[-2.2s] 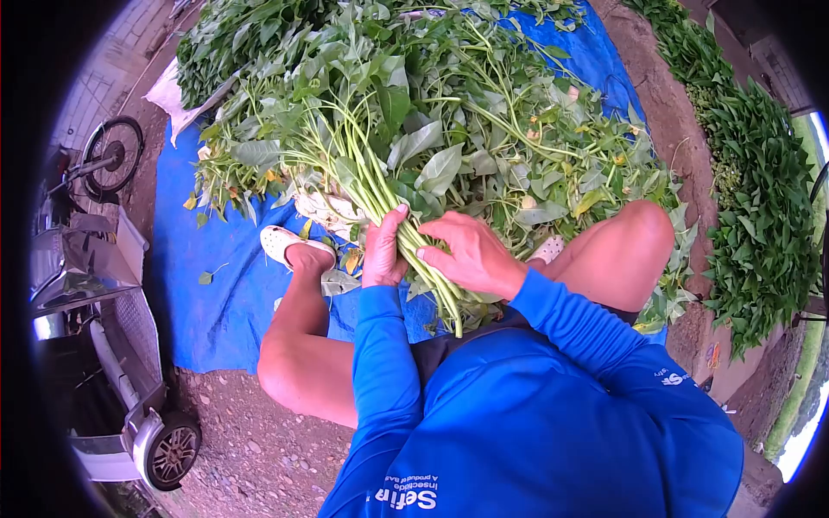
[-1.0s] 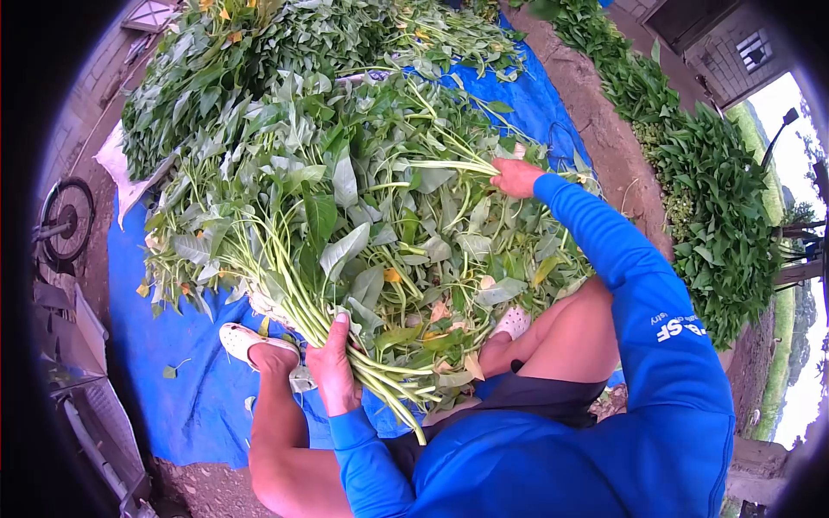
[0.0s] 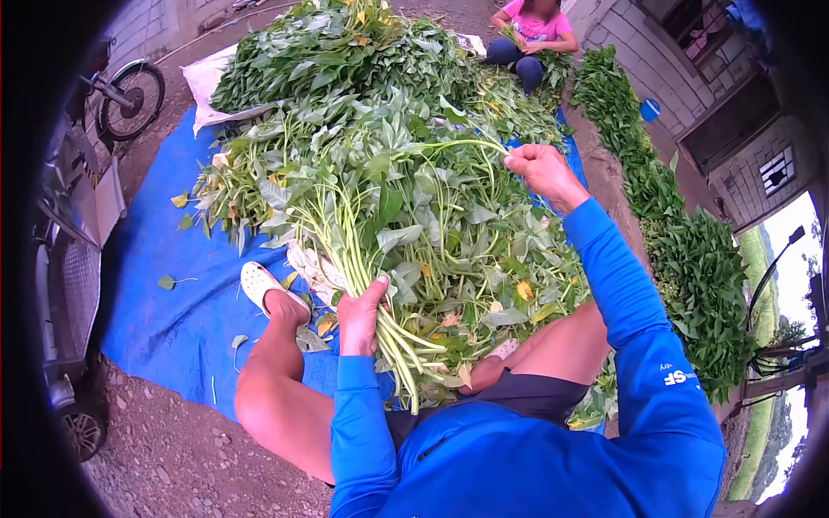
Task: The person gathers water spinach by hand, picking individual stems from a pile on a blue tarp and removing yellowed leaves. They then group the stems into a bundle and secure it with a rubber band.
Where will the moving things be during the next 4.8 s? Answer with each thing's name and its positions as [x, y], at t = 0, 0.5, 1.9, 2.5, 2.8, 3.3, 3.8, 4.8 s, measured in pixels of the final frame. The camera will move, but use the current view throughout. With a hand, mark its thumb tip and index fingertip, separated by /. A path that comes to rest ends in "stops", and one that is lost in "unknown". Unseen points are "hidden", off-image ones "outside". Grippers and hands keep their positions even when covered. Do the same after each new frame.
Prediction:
water spinach stem: [460, 142] [487, 134] hidden hidden hidden hidden hidden hidden
water spinach stem: hidden hidden hidden [427, 220] [470, 207] [494, 143] [479, 164] hidden
left hand: [383, 279]/[382, 285] [394, 276]/[393, 284] [393, 273]/[387, 272] [383, 273]/[372, 269] [391, 271]/[381, 268] [398, 276]/[389, 270] [395, 280]/[383, 277] [389, 301]/[383, 298]
right hand: [507, 160]/[507, 166] [505, 180]/[495, 177] [403, 334]/[409, 307] [434, 265]/[441, 261] [480, 240]/[473, 237] [517, 202]/[507, 207] [519, 218]/[508, 207] [398, 312]/[395, 310]

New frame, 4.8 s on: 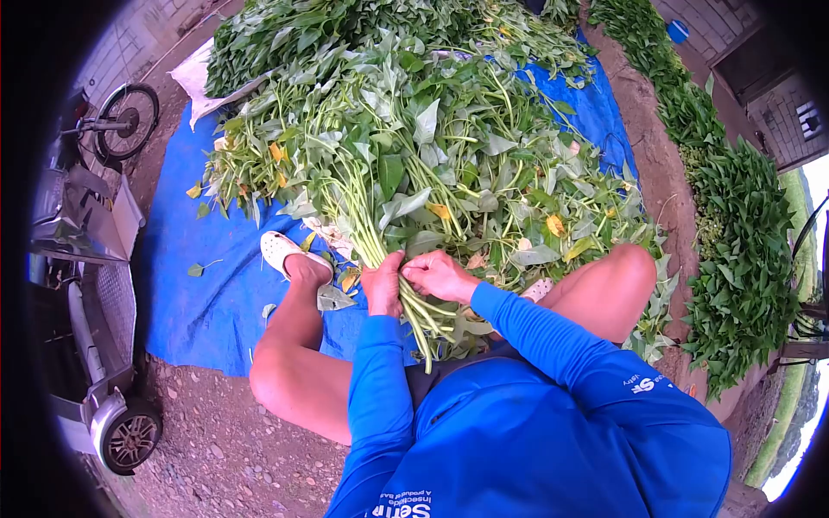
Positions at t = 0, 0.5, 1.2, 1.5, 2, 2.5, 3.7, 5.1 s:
bundle of water spinach: [359, 214] [333, 197] [343, 195] [343, 201] [349, 193] [341, 202] [311, 203] [333, 191]
water spinach stem: hidden [412, 149] [463, 137] [477, 112] [410, 95] hidden hidden hidden
water spinach stem: hidden hidden hidden hidden hidden hidden [436, 157] [496, 86]
yellowed leaf: hidden hidden hidden hidden hidden hidden [458, 182] [554, 230]
left hand: [399, 252]/[394, 249] [372, 238]/[365, 236] [382, 237]/[374, 227] [386, 239]/[379, 231] [395, 233]/[385, 228] [380, 239]/[372, 232] [354, 230]/[347, 221] [376, 229]/[369, 219]
right hand: [409, 262]/[407, 261] [430, 175]/[435, 168] [504, 154]/[507, 149] [508, 154]/[497, 139] [458, 153]/[455, 135] [396, 260]/[393, 242] [456, 164]/[455, 168] [541, 184]/[540, 169]

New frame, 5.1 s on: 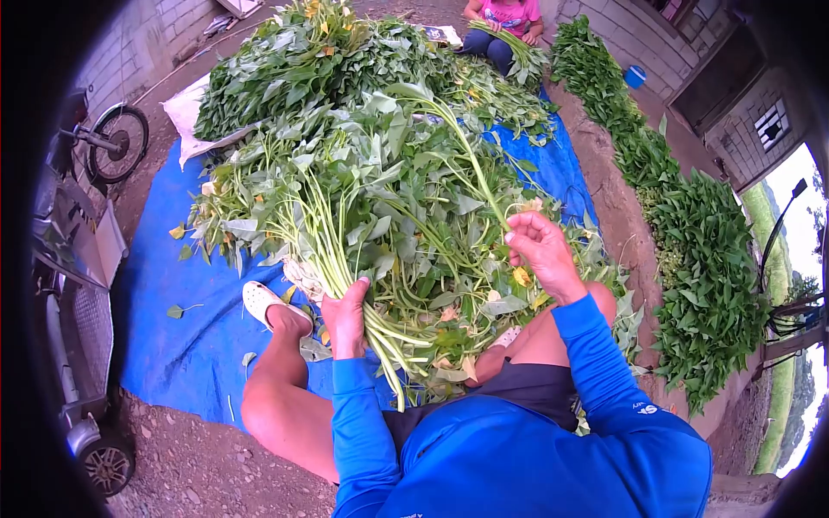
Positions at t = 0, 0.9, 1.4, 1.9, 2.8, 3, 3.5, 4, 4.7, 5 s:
bundle of water spinach: [324, 243] [342, 250] [347, 258] [331, 251] [327, 248] [314, 244] [304, 252] [301, 249] [317, 245] [331, 242]
water spinach stem: [469, 153] [402, 167] hidden hidden hidden hidden hidden hidden hidden hidden
yellowed leaf: [521, 275] hidden hidden [441, 300] [495, 264] stops
water spinach stem: hidden hidden hidden hidden [435, 227] [435, 227] [435, 227] [424, 226] [446, 161] [435, 119]
left hand: [363, 280]/[355, 271] [384, 281]/[375, 274] [386, 286]/[377, 280] [368, 275]/[361, 270] [357, 267]/[355, 267] [343, 264]/[348, 266] [336, 269]/[340, 269] [334, 270]/[334, 272] [355, 269]/[351, 269] [373, 274]/[363, 264]
right hand: [507, 236]/[506, 224] [453, 231]/[451, 213] [398, 319]/[395, 305] [461, 320]/[457, 318] [460, 358]/[463, 355] [497, 310]/[498, 303] [435, 355]/[446, 349] [454, 260]/[455, 256] [496, 217]/[491, 208] [473, 202]/[472, 181]

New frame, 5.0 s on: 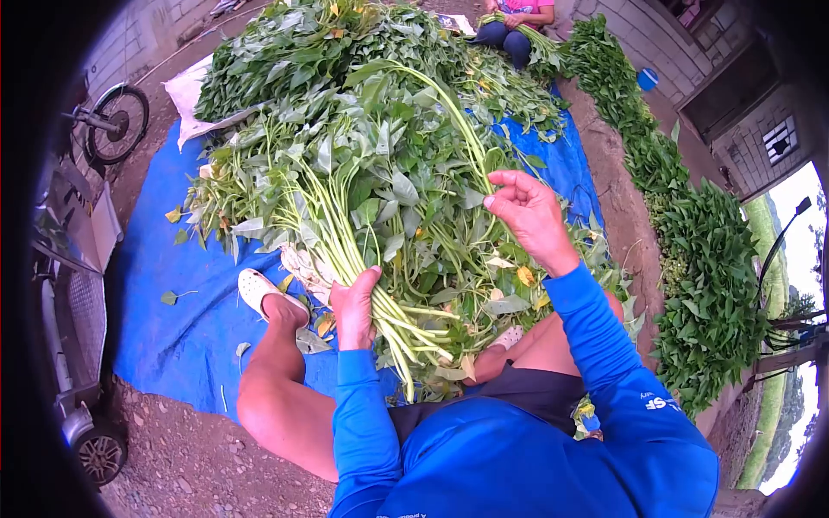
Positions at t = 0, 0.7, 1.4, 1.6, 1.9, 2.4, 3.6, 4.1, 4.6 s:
bundle of water spinach: [333, 236] [351, 255] [331, 242] [328, 242] [336, 238] [343, 239] [347, 260] [343, 243] [344, 243]
water spinach stem: hidden hidden [415, 207] [423, 197] [459, 170] [470, 164] hidden hidden hidden
water spinach stem: hidden hidden hidden hidden hidden hidden [425, 191] [438, 196] [459, 169]
left hand: [376, 271]/[365, 259] [389, 284]/[381, 281] [368, 277]/[365, 278] [366, 275]/[364, 277] [377, 278]/[364, 268] [384, 282]/[375, 272] [383, 292]/[376, 290] [382, 278]/[376, 280] [384, 274]/[380, 277]
right hand: [488, 202]/[488, 179] [392, 312]/[385, 301] [434, 232]/[439, 228] [443, 226]/[446, 222] [485, 208]/[489, 200] [487, 210]/[481, 200] [426, 275]/[421, 272] [456, 250]/[463, 242] [491, 224]/[485, 212]

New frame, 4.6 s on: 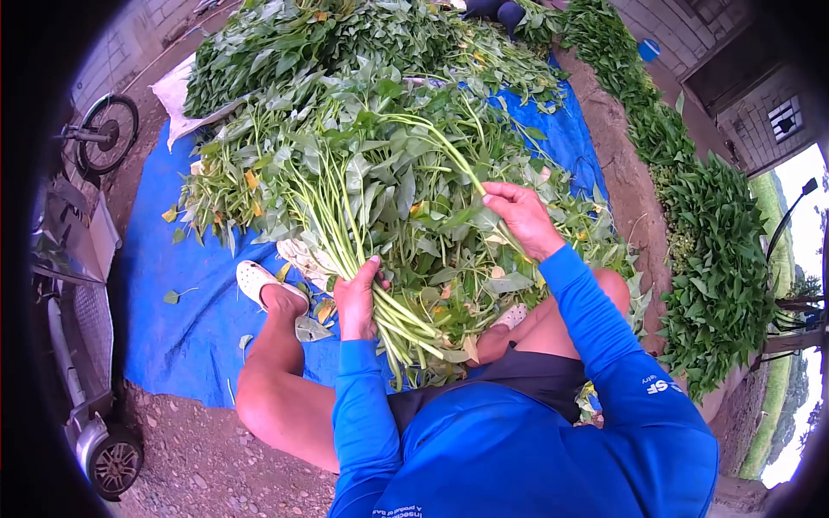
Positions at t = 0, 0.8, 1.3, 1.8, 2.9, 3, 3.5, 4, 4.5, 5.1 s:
bundle of water spinach: [332, 231] [343, 242] [337, 235] [276, 254] [314, 224] [322, 228] [335, 225] [342, 232] [276, 246] [267, 239]
water spinach stem: hidden hidden hidden hidden [468, 129] [455, 138] [411, 134] [359, 204] hidden hidden
water spinach stem: hidden hidden hidden hidden hidden hidden hidden hidden [388, 189] [387, 171]
left hand: [374, 259]/[372, 262] [381, 263]/[382, 263] [374, 261]/[377, 263] [316, 262]/[322, 264] [357, 259]/[348, 255] [361, 262]/[353, 258] [373, 263]/[357, 264] [385, 268]/[373, 256] [324, 277]/[309, 270] [315, 270]/[298, 262]
right hand: [484, 201]/[478, 189] [398, 278]/[392, 271] [426, 288]/[423, 287] [445, 294]/[444, 276] [477, 160]/[475, 154] [463, 168]/[465, 162] [419, 165]/[424, 155] [368, 240]/[366, 236] [389, 255]/[389, 256] [382, 235]/[387, 225]

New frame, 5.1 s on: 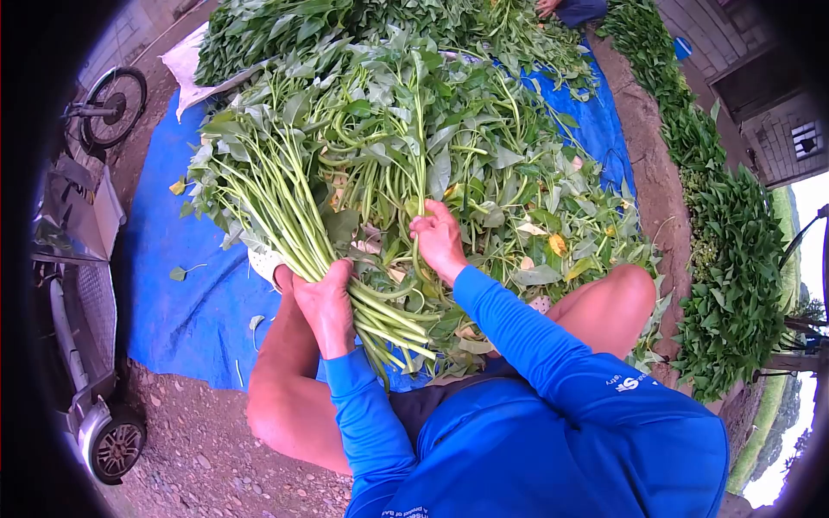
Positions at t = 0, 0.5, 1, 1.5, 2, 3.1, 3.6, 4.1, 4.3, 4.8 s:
bundle of water spinach: [288, 223] [321, 207] [326, 207] [359, 207] [363, 221] [338, 220] [331, 220] [329, 218] [331, 216] [311, 224]
water spinach stem: [421, 149] [488, 120] [491, 130] [467, 74] hidden hidden hidden hidden hidden hidden
left hand: [342, 259]/[322, 249] [376, 267]/[357, 246] [382, 268]/[365, 245] [411, 253]/[402, 244] [402, 254]/[407, 250] [390, 251]/[387, 244] [389, 256]/[386, 245] [381, 259]/[385, 243] [386, 266]/[385, 243] [366, 252]/[368, 239]
right hand: [413, 219]/[417, 207] [536, 173]/[533, 164] [528, 182]/[515, 180] [507, 157]/[512, 144] [422, 265]/[422, 262] [491, 324]/[487, 325] [463, 306]/[459, 309] [464, 308]/[455, 293] [459, 318]/[456, 310] [577, 261]/[579, 249]

